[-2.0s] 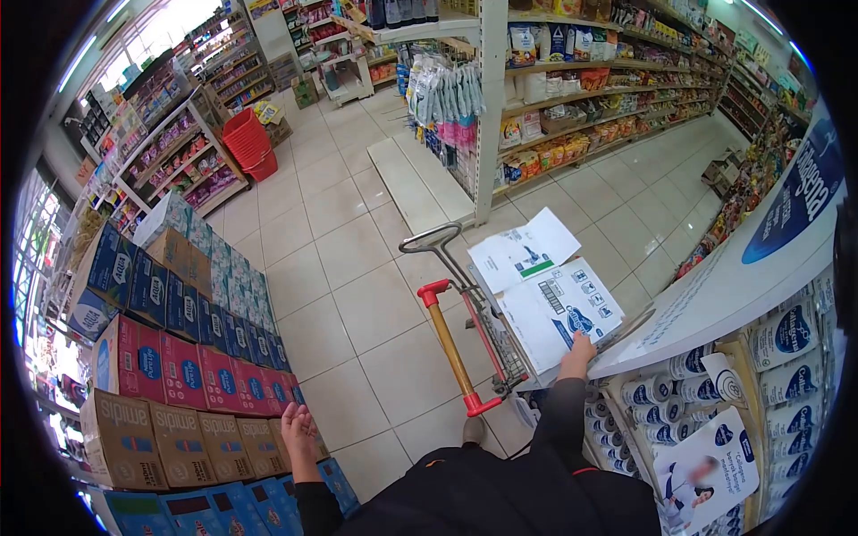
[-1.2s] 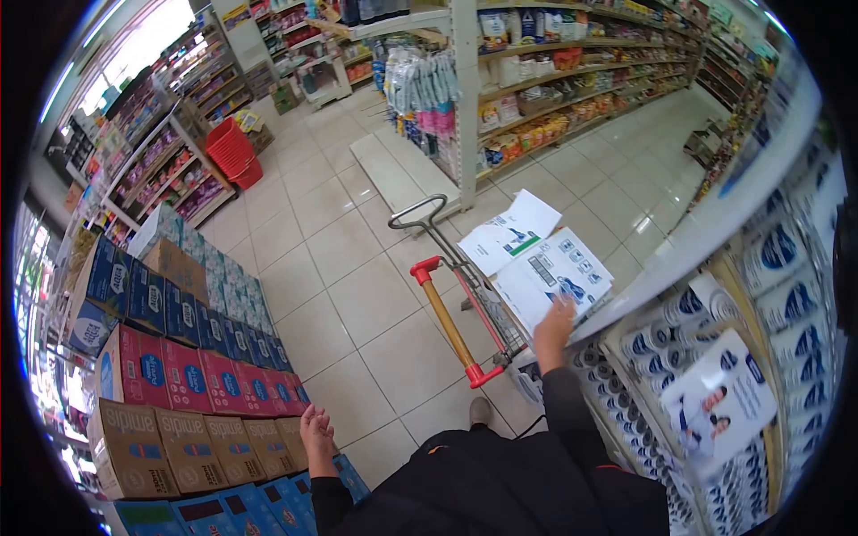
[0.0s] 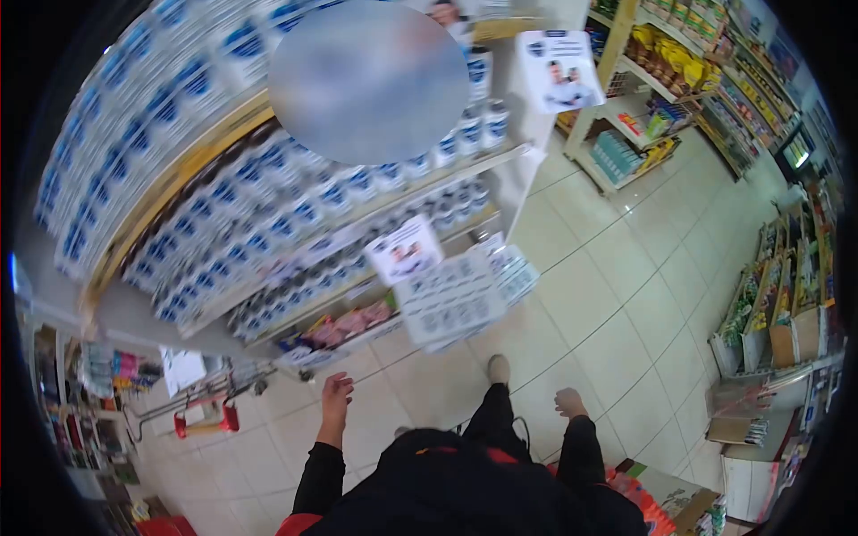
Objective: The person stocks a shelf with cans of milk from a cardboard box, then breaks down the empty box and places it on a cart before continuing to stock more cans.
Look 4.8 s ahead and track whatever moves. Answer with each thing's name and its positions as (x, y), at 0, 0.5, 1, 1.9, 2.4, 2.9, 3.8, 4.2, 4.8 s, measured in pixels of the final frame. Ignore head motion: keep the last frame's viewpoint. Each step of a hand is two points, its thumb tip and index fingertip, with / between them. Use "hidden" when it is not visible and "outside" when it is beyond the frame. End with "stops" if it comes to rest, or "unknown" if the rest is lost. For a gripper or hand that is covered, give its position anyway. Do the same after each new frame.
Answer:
white cardboard box of milk cans: (509, 272) (527, 259) (516, 269) (536, 304) (572, 257) (441, 282) (434, 286) (406, 284) (456, 252)
left hand: (350, 386)/(347, 374) (509, 303)/(504, 303) (481, 297)/(484, 302) (493, 325)/(499, 331) (509, 311)/(523, 319) (377, 271)/(403, 267) (395, 314)/(406, 305) (414, 304)/(371, 293) (479, 280)/(418, 256)
right hand: (554, 400)/(554, 402) (541, 276)/(543, 274) (526, 271)/(530, 267) (551, 318)/(553, 313) (599, 260)/(611, 267) (477, 260)/(501, 251) (475, 275)/(478, 259) (470, 298)/(463, 289) (469, 247)/(457, 230)

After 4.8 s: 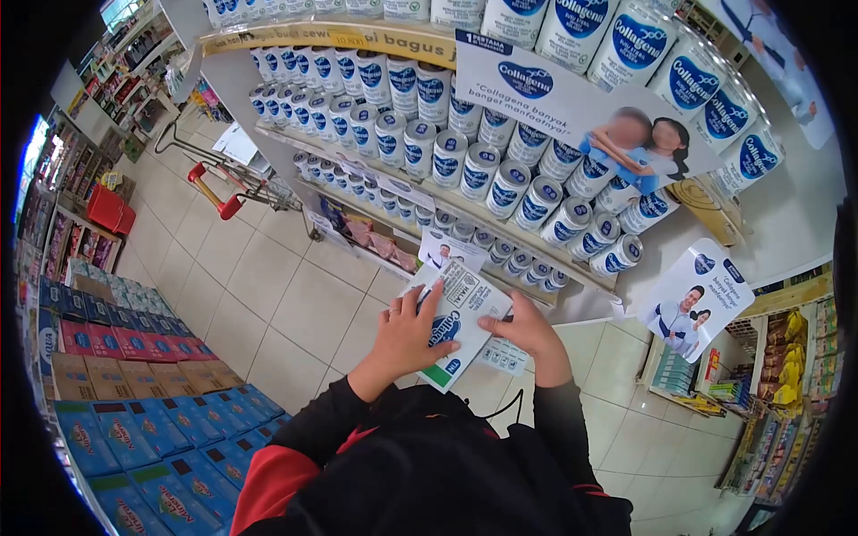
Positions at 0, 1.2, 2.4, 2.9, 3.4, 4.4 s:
left hand: (453, 349)/(438, 284) (450, 370)/(454, 292) (459, 365)/(455, 290) (465, 363)/(453, 294) (466, 358)/(454, 287) (466, 355)/(451, 287)
right hand: (480, 320)/(493, 296) (503, 343)/(496, 332) (510, 344)/(497, 328) (487, 348)/(494, 341) (493, 340)/(498, 337) (489, 337)/(497, 333)

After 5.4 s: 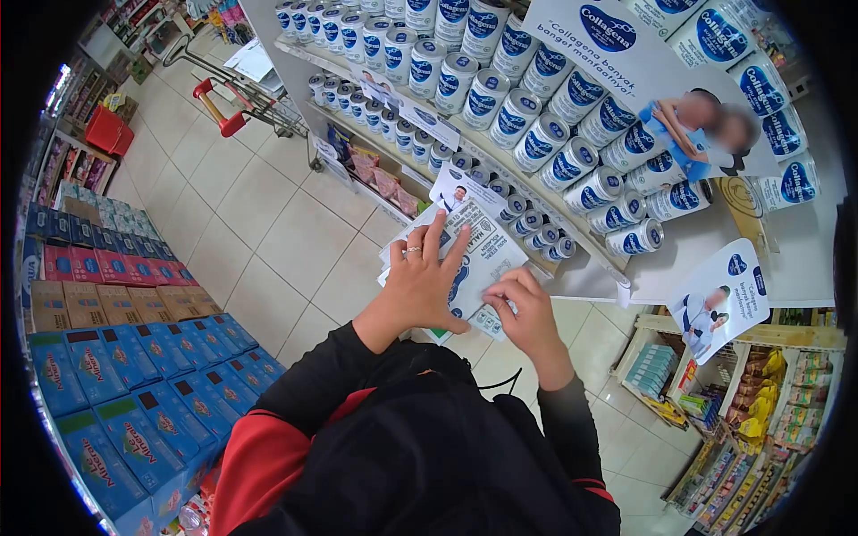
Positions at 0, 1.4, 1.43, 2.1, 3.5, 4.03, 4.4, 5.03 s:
white cardboard box of milk cans: (465, 268) (462, 260) (463, 258) (430, 252) (433, 250) (419, 251) (404, 258) (423, 251)
strip of clear packing tape: (493, 288) (522, 332) (529, 333) (525, 326) hidden hidden hidden hidden
left hand: (459, 318)/(465, 230) (459, 277)/(449, 188) (457, 272)/(445, 185) (374, 209)/(385, 204) (376, 219)/(367, 211) (363, 261)/(369, 240) (338, 276)/(343, 279) (352, 295)/(350, 243)
right hand: (490, 300)/(493, 291) (570, 351)/(570, 352) (579, 351)/(579, 353) (586, 348)/(582, 351) (519, 311)/(518, 304) (427, 246)/(436, 226) (430, 258)/(440, 226) (479, 186)/(495, 191)

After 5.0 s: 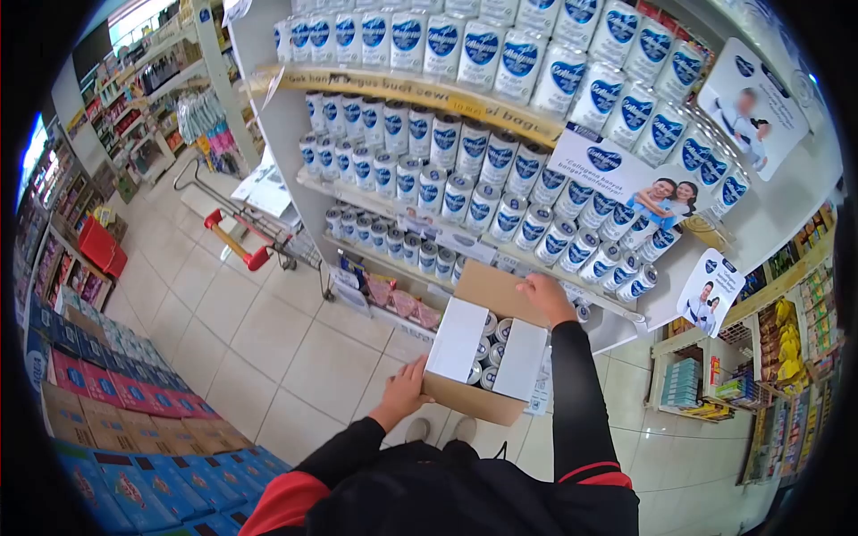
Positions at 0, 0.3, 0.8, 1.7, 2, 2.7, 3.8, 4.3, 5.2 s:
white cardboard box of milk cans: (488, 348) (488, 350) (485, 354) (482, 354) (483, 359) (481, 357) (488, 355) (470, 348) (470, 348)
white and blue milk can: hidden hidden hidden (483, 324) (483, 324) (480, 314) (543, 299) (642, 366) (775, 138)
left hand: (432, 401)/(421, 357) (437, 399)/(429, 365) (477, 382)/(452, 337) (400, 342)/(411, 328) (425, 366)/(427, 355) (435, 398)/(425, 343) (440, 393)/(427, 362) (648, 388)/(627, 348) (545, 401)/(535, 371)
right hand: (518, 286)/(528, 287) (522, 311)/(548, 297) (500, 360)/(546, 332) (546, 387)/(549, 362) (524, 380)/(530, 367) (470, 326)/(467, 310) (570, 316)/(573, 279) (689, 376)/(707, 365) (779, 157)/(797, 138)

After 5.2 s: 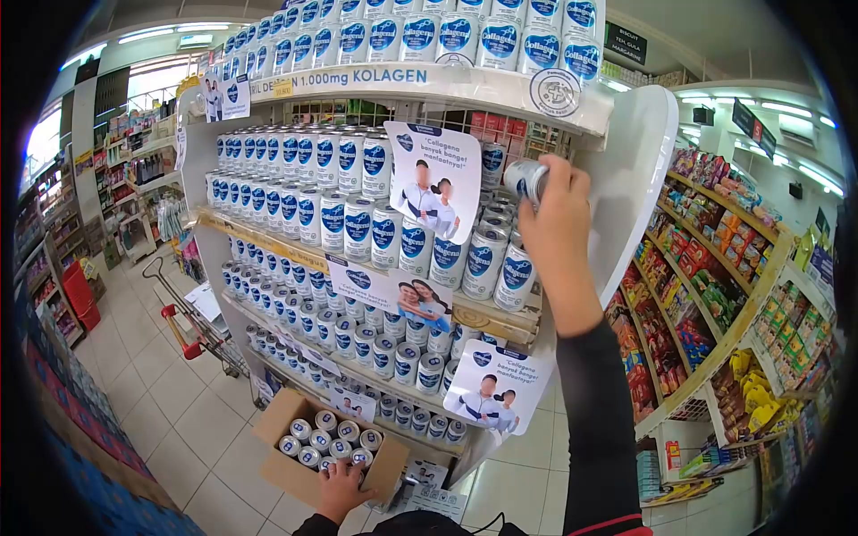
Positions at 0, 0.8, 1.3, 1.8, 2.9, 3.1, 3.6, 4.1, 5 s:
white and blue milk can: (326, 421) (326, 421) (326, 421) (326, 421) (326, 421) (323, 411) (327, 420) (336, 408) (370, 443)

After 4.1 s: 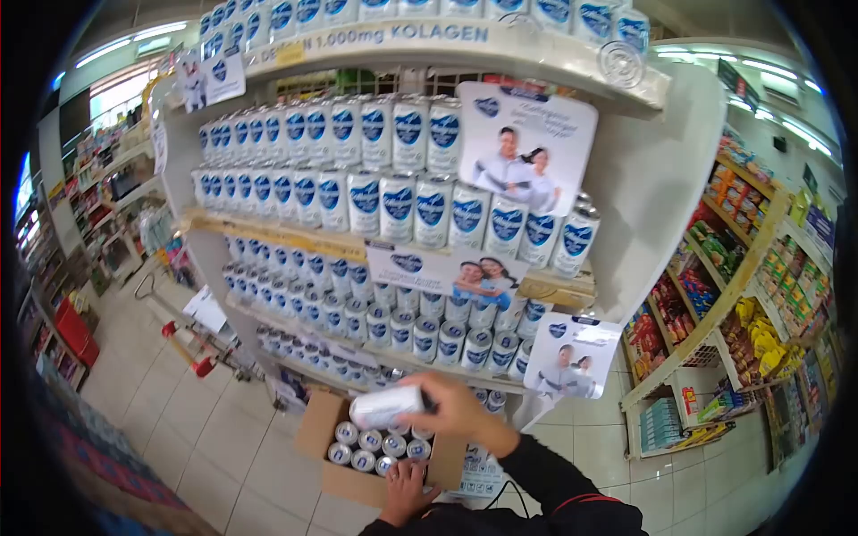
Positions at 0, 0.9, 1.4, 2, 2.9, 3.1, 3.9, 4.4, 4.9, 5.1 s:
white and blue milk can: (391, 406) (448, 435) (442, 432) (449, 410) (586, 283) (615, 154) (551, 120) (534, 130) hidden hidden
left hand: (436, 483)/(426, 463) (420, 448)/(422, 427) (417, 446)/(417, 427) (424, 424)/(426, 402) (476, 422)/(438, 386) (447, 450)/(420, 415) (436, 456)/(429, 433) (436, 458)/(429, 434) stops
right hand: (404, 419)/(404, 383) (545, 215)/(550, 201) (553, 219)/(552, 203) (585, 227)/(586, 212) (594, 288)/(588, 249) (610, 174)/(623, 142) (551, 122)/(552, 101) (536, 133)/(535, 118) (538, 155)/(540, 152) (543, 136)/(542, 134)

